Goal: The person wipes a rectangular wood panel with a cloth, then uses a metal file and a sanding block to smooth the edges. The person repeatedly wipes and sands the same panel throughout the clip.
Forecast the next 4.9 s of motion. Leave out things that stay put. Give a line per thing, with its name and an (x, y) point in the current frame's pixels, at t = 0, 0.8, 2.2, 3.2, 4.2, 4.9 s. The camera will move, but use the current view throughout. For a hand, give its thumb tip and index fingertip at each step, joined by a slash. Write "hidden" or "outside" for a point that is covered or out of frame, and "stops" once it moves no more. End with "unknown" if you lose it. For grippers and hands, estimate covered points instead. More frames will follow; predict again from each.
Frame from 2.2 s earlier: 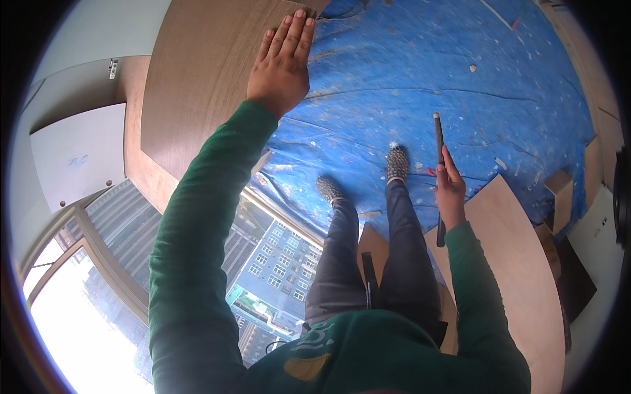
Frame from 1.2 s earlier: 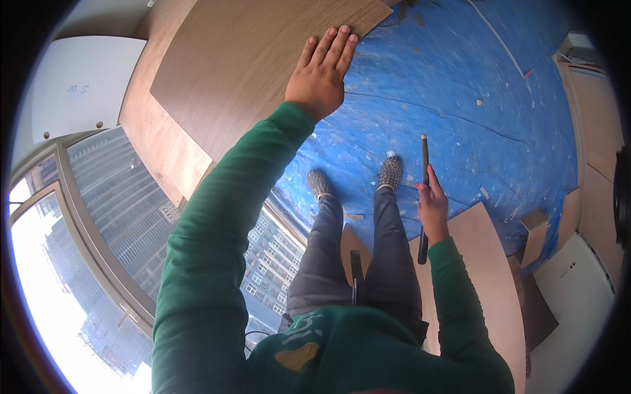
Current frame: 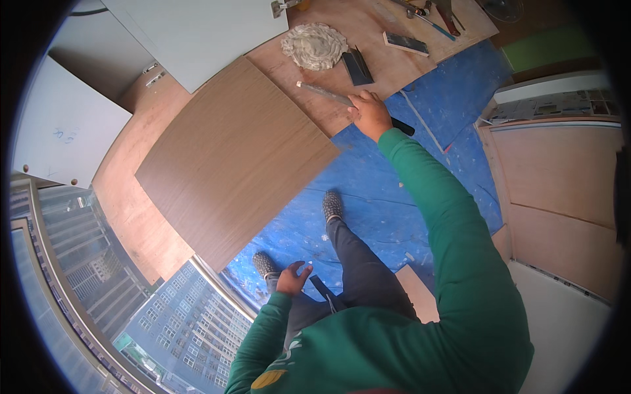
folded black sandpaper: (357, 67) (357, 67) (365, 153) (249, 242) (278, 204) (307, 178)
rectangular wood-grain panel: (235, 160) (235, 160) (243, 172) (229, 184) (230, 182) hidden
left hand: (311, 267)/(302, 262) (387, 171)/(373, 163) (203, 153)/(182, 145) (204, 147)/(178, 138) (204, 149)/(177, 138) unknown
right hand: (350, 109)/(349, 98) (403, 149)/(379, 155) (391, 143)/(365, 129) (258, 240)/(247, 227) (285, 220)/(275, 196) (309, 193)/(303, 167)

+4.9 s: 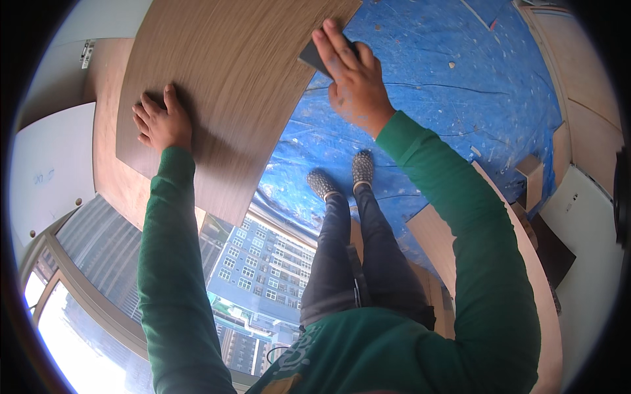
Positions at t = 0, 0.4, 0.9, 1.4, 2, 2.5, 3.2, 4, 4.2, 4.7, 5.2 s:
folded black sandpaper: (323, 55) (312, 82) (331, 44) (320, 65) (366, 21) (346, 26) (323, 39) (315, 57) (270, 163) (307, 84) (277, 158)
rectangular wood-grain panel: hidden hidden hidden hidden (228, 90) hidden hidden (217, 97) (220, 101) (215, 109) (226, 107)
right hand: (336, 79)/(311, 42) (337, 81)/(308, 45) (339, 78)/(316, 36) (345, 74)/(312, 39) (335, 20)/(367, 3) (350, 41)/(349, 2) (321, 70)/(314, 33) (312, 78)/(315, 37) (285, 148)/(259, 136) (317, 113)/(289, 82) (308, 142)/(265, 121)

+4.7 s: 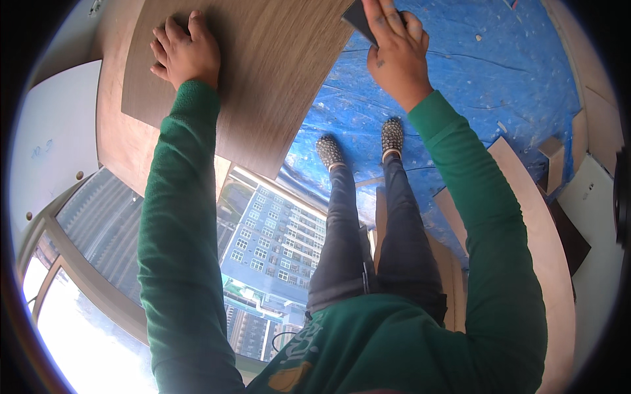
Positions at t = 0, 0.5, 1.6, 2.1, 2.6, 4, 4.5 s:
folded black sandpaper: (363, 19) (326, 96) (304, 138) (324, 121) (327, 117) (356, 72) (329, 103)
rectangular wood-grain panel: (246, 49) (258, 49) (236, 93) (251, 94) (265, 97) stops
left hand: (198, 13)/(167, 18) (201, 14)/(167, 18) (232, 168)/(252, 149) (251, 137)/(283, 119) (261, 133)/(290, 124) (261, 146)/(289, 125) (263, 167)/(246, 145)
right hand: (368, 54)/(346, 11) (360, 82)/(319, 47) (335, 130)/(293, 102) (337, 131)/(307, 110) (341, 126)/(315, 96) (352, 125)/(316, 91) (359, 108)/(319, 75)

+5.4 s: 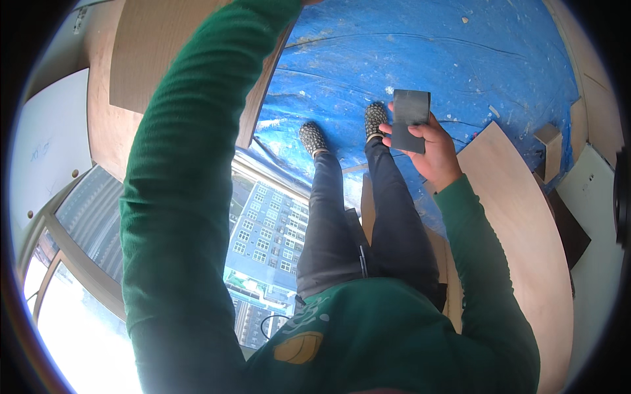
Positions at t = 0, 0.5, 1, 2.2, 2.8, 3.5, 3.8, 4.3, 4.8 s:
folded black sandpaper: (410, 121) (367, 130) (346, 109) (336, 119) (362, 103) (269, 82) (271, 92) outside hidden
rectangular wood-grain panel: (173, 34) (173, 34) (173, 34) (173, 34) (173, 34) (214, 65) (219, 29) outside outside
left hand: outside (309, 185)/(307, 184) (256, 140)/(265, 132) (269, 126)/(248, 129) (284, 44)/(237, 7) outside outside outside (211, 7)/outside
right hand: (415, 128)/(404, 100) (367, 127)/(361, 104) (330, 131)/(337, 78) (321, 133)/(328, 106) (348, 119)/(356, 91) (283, 114)/(255, 99) (285, 95)/(258, 75) outside unknown

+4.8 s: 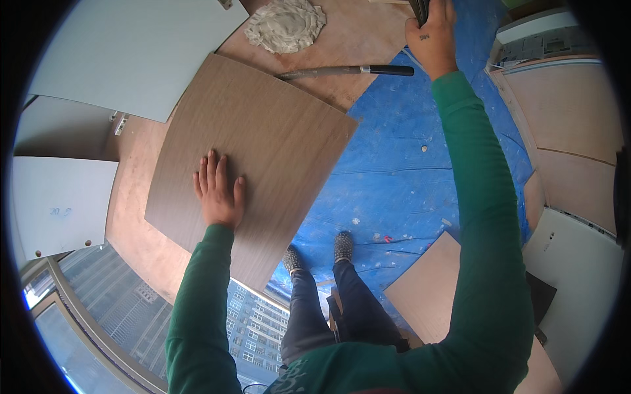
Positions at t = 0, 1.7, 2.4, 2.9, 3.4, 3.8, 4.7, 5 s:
wooden sanding block: hidden (417, 49) (310, 213) (323, 181) (288, 243) (275, 278) (279, 275) (283, 264)
rectangular wood-grain panel: (248, 163) (248, 163) (264, 181) (258, 179) (255, 198) (245, 223) (247, 239) (246, 241)
left hand: (239, 178)/(223, 154) (242, 178)/(225, 153) (234, 173)/(215, 148) (237, 175)/(215, 147) (243, 172)/(220, 144) (240, 166)/(217, 141) (250, 163)/(226, 137) (251, 162)/(227, 136)
right hand: (413, 19)/outside (406, 31)/(424, 10) (300, 217)/(329, 187) (316, 181)/(341, 154) (278, 250)/(303, 219) (268, 279)/(282, 258) (269, 283)/(279, 265) (271, 273)/(283, 257)

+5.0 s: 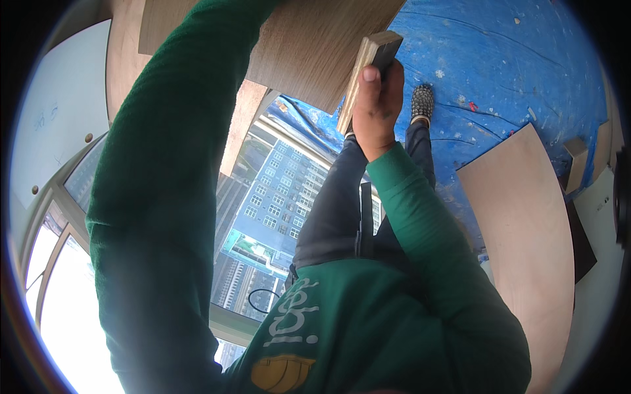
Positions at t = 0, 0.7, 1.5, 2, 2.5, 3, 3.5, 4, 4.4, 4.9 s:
wooden sanding block: (370, 71) (360, 72) (381, 37) (362, 53) (357, 77) (380, 22) (406, 134) (418, 143) (430, 144) (423, 138)
rectangular wood-grain panel: (301, 30) (297, 23) (304, 9) (304, 6) outside outside outside stops
left hand: outside outside outside outside outside outside outside (304, 168)/(305, 130) outside (319, 118)/(337, 84)
right hand: (350, 80)/(366, 66) (342, 81)/(356, 69) (353, 36)/(374, 29) (331, 73)/(359, 57) (340, 80)/(358, 62) (372, 22)/(370, 25) (403, 130)/(406, 125) (417, 136)/(416, 133) (430, 138)/(429, 132) (422, 129)/(426, 118)

